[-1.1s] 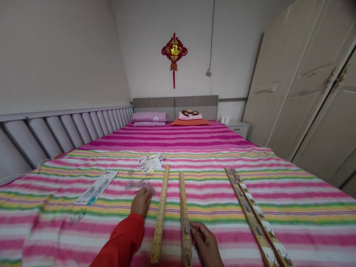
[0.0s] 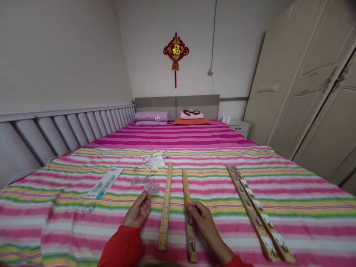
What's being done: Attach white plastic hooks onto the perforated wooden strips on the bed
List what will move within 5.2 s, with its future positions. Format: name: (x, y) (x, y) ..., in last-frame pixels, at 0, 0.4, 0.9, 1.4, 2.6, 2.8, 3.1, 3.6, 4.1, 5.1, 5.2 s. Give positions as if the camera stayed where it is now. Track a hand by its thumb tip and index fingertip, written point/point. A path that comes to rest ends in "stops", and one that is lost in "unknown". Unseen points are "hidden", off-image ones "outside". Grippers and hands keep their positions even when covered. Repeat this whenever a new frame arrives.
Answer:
clear adhesive hook: (154, 188) (161, 195) (162, 198) (178, 205) (189, 199) (189, 201) stops
clear adhesive hook: (149, 189) (155, 193) (152, 190) (156, 201) stops
left hand: (147, 196)/(145, 193) (154, 200)/(151, 197) (148, 197)/(147, 194) (152, 196)/(149, 190) (188, 198)/(186, 199) (187, 198)/(185, 200) (186, 199)/(184, 199) (187, 199)/(184, 201) (185, 194)/(183, 200) (185, 191)/(183, 199) (182, 191)/(180, 199)
right hand: (188, 205)/(187, 207) (168, 191)/(167, 192) (169, 196)/(169, 200) (186, 202)/(185, 206) (192, 196)/(191, 198) (191, 197)/(191, 200) (192, 199)/(191, 200) (191, 199)/(191, 201) (193, 202)/(193, 197) stops

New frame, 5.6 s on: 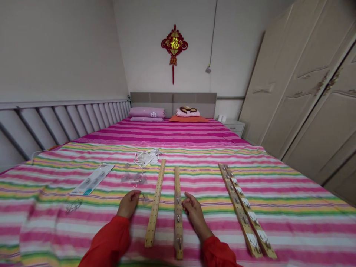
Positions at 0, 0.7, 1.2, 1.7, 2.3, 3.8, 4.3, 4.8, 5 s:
clear adhesive hook: (145, 199) (146, 185) (173, 189) (178, 186) (178, 184) (178, 187) stops
left hand: (141, 194)/(140, 193) (144, 189)/(143, 187) (170, 190)/(169, 191) (174, 184)/(173, 185) (177, 181)/(175, 184) (175, 185)/(174, 186) (175, 187)/(174, 185) (177, 187)/(177, 183) (176, 184)/(175, 180)
right hand: (183, 201)/(184, 194) (185, 199)/(186, 194) (174, 192)/(175, 195) (181, 186)/(182, 191) (181, 184)/(182, 187) (180, 185)/(181, 187) (180, 186)/(181, 186) (180, 190)/(181, 184) (182, 188)/(182, 184)

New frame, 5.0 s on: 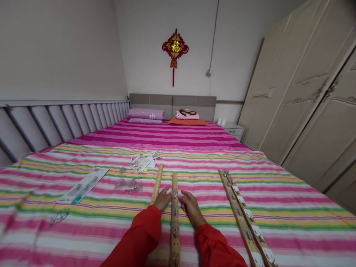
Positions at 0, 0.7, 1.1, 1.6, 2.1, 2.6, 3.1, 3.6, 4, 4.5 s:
clear adhesive hook: (132, 185) (134, 183) (135, 187) (140, 196) (162, 198) (175, 188) (177, 183) (176, 179) (176, 182) (176, 182)
left hand: (174, 192)/(173, 187) (135, 188)/(136, 186) (132, 191)/(131, 190) (137, 192)/(136, 189) (160, 193)/(160, 190) (171, 189)/(169, 185) (176, 183)/(174, 183) stops
right hand: (181, 197)/(181, 192) (181, 197)/(181, 193) (182, 196)/(182, 193) (166, 187)/(166, 190) (167, 194)/(169, 197) (174, 191)/(175, 198) (180, 182)/(181, 184) (178, 180)/(178, 180) stops

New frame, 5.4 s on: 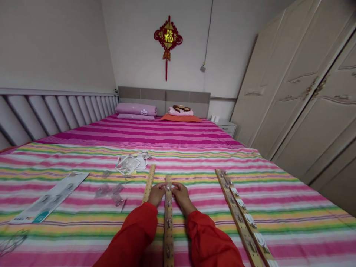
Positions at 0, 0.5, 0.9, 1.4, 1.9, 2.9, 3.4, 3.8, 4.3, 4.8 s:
clear adhesive hook: (120, 202) (120, 202) (120, 203) (117, 206) (126, 218) (122, 225) (145, 218) (161, 217) (165, 215) (169, 210)
clear adhesive hook: (116, 197) (116, 197) (117, 199) (115, 207) (119, 217) (116, 223) (117, 216) (112, 222) stops
left hand: (168, 188)/(168, 183) (156, 190)/(156, 187) (127, 205)/(124, 205) (112, 213)/(112, 210) (113, 230)/(116, 218) (111, 234)/(113, 224) (112, 222)/(115, 213) (111, 217)/(111, 210) (157, 221)/(156, 212) (167, 201)/(165, 200)
right hand: (172, 189)/(172, 184) (174, 188)/(175, 185) (180, 196)/(182, 201) (173, 215)/(173, 218) (154, 236)/(156, 237) (127, 230)/(122, 227) (141, 227)/(143, 217) (156, 224)/(158, 214) (167, 217)/(167, 213) (172, 204)/(173, 203)

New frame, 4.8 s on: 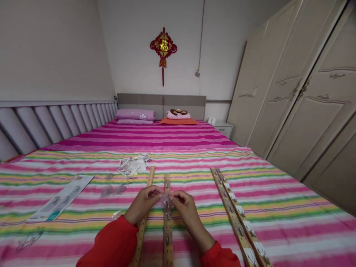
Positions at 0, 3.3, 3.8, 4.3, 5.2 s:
perforated wooden strip with clear hooks: (167, 221) (167, 221) (167, 221) (167, 221) (188, 217)
clear adhesive hook: (167, 216) (167, 216) (167, 216) (167, 216) (189, 215)
clear adhesive hook: (168, 199) (168, 199) (168, 199) (168, 199) (185, 196)
clear adhesive hook: (167, 185) (167, 185) (167, 185) (167, 185) (183, 182)
clear adhesive hook: (166, 201) (167, 177) (168, 178) (168, 178) (181, 173)
left hand: (165, 194)/(163, 194) (166, 178)/(165, 175) unknown
right hand: (169, 196)/(170, 197) (170, 179)/(172, 180) (179, 195)/(179, 202) outside outside

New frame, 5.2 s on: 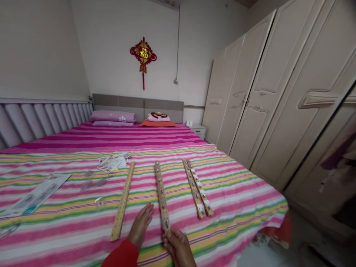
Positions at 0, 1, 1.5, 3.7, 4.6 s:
perforated wooden strip with clear hooks: (162, 196) (188, 191) stops
bare perforated wooden strip: (125, 198) (124, 199) (125, 200) (143, 197) (143, 197)
clear adhesive hook: (162, 192) (187, 186) stops
clear adhesive hook: (160, 180) (185, 177) stops
clear adhesive hook: (159, 171) (183, 169) stops
clear adhesive hook: (157, 164) (181, 163) stops
clear adhesive hook: (88, 174) (88, 174) (88, 174) (112, 165) (139, 217)
left hand: (150, 208)/(151, 204) (125, 237)/(129, 237) (120, 233)/(110, 226) (118, 165)/(112, 169) (140, 219)/(139, 226)
right hand: (167, 232)/(166, 231) (193, 216)/(194, 214) (193, 222)/(194, 221) (149, 201)/(148, 209) (142, 213)/(143, 217)

